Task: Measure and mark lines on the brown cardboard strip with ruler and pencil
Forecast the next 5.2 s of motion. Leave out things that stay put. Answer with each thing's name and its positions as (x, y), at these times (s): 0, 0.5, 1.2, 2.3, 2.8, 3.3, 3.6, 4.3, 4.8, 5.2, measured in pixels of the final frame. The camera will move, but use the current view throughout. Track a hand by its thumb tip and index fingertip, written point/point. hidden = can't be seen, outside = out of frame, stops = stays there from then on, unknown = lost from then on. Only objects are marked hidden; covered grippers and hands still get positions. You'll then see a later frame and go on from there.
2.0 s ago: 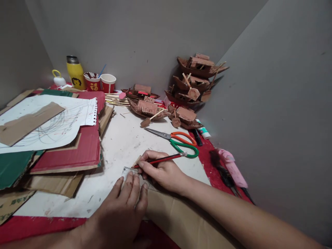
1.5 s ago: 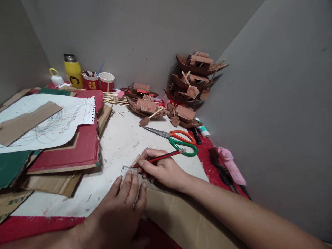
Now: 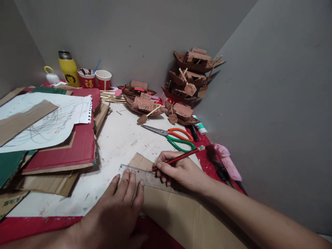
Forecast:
red pencil: (178, 158) (181, 160) (183, 164) (209, 228) (221, 223) (221, 228) (218, 231) (210, 218) (271, 231) outside
clear plastic ruler: (149, 178) (149, 178) (149, 180) (163, 207) (172, 225) (142, 190) (126, 161) (126, 161) (127, 151) (142, 159)
long brown cardboard strip: (181, 214) (181, 214) (181, 214) (181, 214) (181, 214) (181, 214) (181, 212) (175, 214) (204, 218) (191, 246)
left hand: (149, 234)/(143, 184) (148, 235)/(143, 185) (148, 235)/(142, 185) (133, 212)/(137, 204) outside/(139, 248) (141, 205)/(138, 212) (135, 188)/(128, 184) (136, 185)/(126, 175) (127, 177)/(124, 160) (131, 185)/(130, 165)
right hand: (153, 164)/(158, 169) (155, 165)/(160, 171) (156, 166)/(162, 171) (192, 214)/(186, 193) (197, 209)/(196, 185) (199, 210)/(198, 183) (196, 220)/(201, 187) (193, 205)/(194, 183) (218, 199)/(213, 200) (209, 219)/(203, 221)

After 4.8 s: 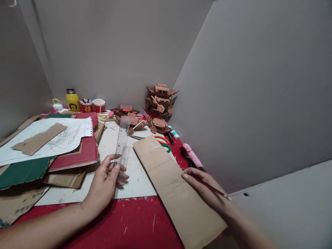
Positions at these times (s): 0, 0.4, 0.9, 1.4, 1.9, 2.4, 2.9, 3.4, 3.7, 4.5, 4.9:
red pencil: (210, 187) (197, 200) (208, 208) (172, 196) (180, 192) (173, 178) (169, 166) (174, 166) (173, 164) (177, 170) (175, 186)
clear plastic ruler: (122, 149) (131, 152) (140, 160) (146, 188) (159, 168) (154, 159) (153, 154) (156, 155) (155, 155) (154, 160) (150, 175)
long brown cardboard strip: (174, 187) (163, 199) (150, 199) (150, 199) (149, 192) (152, 191) (157, 189) (159, 185) (159, 184) (161, 188) (163, 184)
left hand: (123, 162)/(120, 157) (125, 166)/(125, 159) (127, 168)/(127, 171) (138, 183)/(136, 192) (138, 221)/(140, 188) (149, 237)/(146, 187) (155, 228)/(152, 190) (165, 219)/(160, 191) (169, 224)/(162, 194) (174, 223)/(165, 207) (153, 182)/(155, 176)
right hand: (182, 175)/(182, 180) (175, 186)/(176, 192) (185, 178)/(182, 179) (162, 191)/(155, 177) (167, 183)/(165, 171) (158, 171)/(156, 164) (154, 163)/(153, 158) (158, 161)/(154, 159) (157, 161)/(155, 158) (161, 168)/(156, 159) (162, 181)/(151, 175)

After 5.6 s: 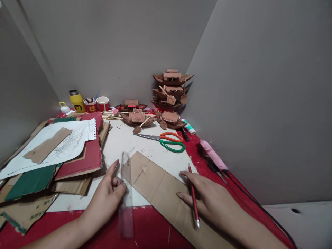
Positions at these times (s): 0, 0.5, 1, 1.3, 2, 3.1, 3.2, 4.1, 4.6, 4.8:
red pencil: (194, 196) (207, 212) (208, 223) (210, 218) (170, 183) (157, 173) stops
clear plastic ruler: (126, 192) (138, 217) (142, 236) (135, 230) (120, 214) (125, 243) stops
long brown cardboard strip: (169, 197) (174, 207) (172, 224) (171, 223) (153, 220) (148, 201) stops
left hand: (127, 181)/(118, 162) (130, 183)/(121, 161) (127, 180)/(120, 157) (120, 171)/(120, 157) (120, 173)/(119, 158) (117, 184)/(122, 165) (116, 184)/(122, 164) (123, 176)/(126, 163) (152, 233)/(156, 197) (144, 217)/(151, 188)
right hand: (182, 192)/(180, 176) (188, 197)/(188, 184) (181, 198)/(180, 189) (181, 196)/(175, 185) (157, 165)/(152, 155) unknown

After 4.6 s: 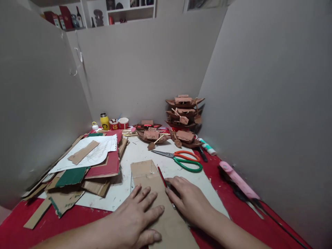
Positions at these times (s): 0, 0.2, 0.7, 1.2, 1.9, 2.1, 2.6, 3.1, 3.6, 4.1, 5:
left hand: (161, 243)/(167, 209) (154, 226)/(163, 199) (147, 210)/(160, 191) (142, 199)/(153, 183) (142, 200)/(150, 181) (141, 198)/(150, 180) (140, 193)/(148, 178) (139, 190)/(146, 177) (144, 199)/(148, 183) (145, 199)/(149, 185) (133, 200)/(141, 183)
right hand: (169, 188)/(164, 184) (168, 193)/(163, 187) (172, 189)/(165, 183) (170, 187)/(164, 181) (170, 187)/(163, 180) (170, 185)/(164, 179) (169, 187)/(164, 179) (168, 188)/(163, 179) (168, 188)/(163, 180) (171, 187)/(166, 181) (165, 197)/(161, 185)

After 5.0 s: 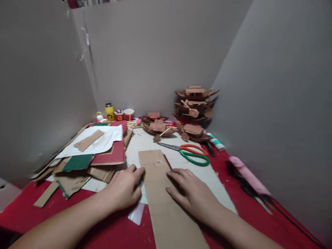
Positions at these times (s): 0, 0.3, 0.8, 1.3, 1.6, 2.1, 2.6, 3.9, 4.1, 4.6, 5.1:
red pencil: (172, 169) (172, 169) (172, 169) (172, 169) (172, 169) (179, 171) (185, 166) (187, 223) (206, 235) (215, 235) (192, 178)
clear plastic ruler: (139, 202) (139, 202) (144, 183) (142, 174) (139, 178) (124, 211) (128, 199) (162, 179) (163, 185) (161, 184) (161, 182)
long brown cardboard strip: (164, 198) (164, 198) (164, 198) (164, 198) (164, 198) (168, 212) (172, 215) (189, 221) (193, 222) (191, 221) (155, 235)
left hand: (139, 188)/(147, 173) (145, 196)/(151, 174) (133, 188)/(143, 168) (129, 178)/(130, 171) (132, 181)/(129, 178) (113, 208)/(112, 200) (112, 225)/(108, 211) (139, 178)/(138, 183) (139, 179)/(139, 183) (139, 180)/(143, 180) (139, 181)/(145, 177)
right hand: (171, 187)/(167, 176) (166, 194)/(164, 172) (167, 195)/(164, 172) (169, 198)/(166, 177) (172, 198)/(172, 185) (178, 195)/(175, 187) (191, 184)/(186, 188) outside/(183, 219) outside/(192, 221) outside/(199, 219) (183, 179)/(175, 169)

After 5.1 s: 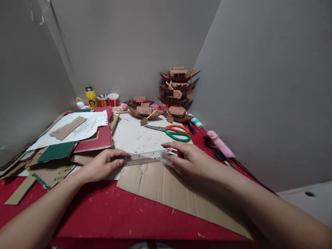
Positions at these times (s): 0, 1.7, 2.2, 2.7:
red pencil: (175, 152) hidden hidden (142, 169)
clear plastic ruler: (148, 158) (137, 164) (136, 165) (152, 172)
long brown cardboard strip: (177, 190) (177, 190) (177, 190) (157, 184)
left hand: (126, 162)/(132, 158) (124, 167)/(124, 165) (122, 166)/(125, 159) (125, 202)/(124, 195)

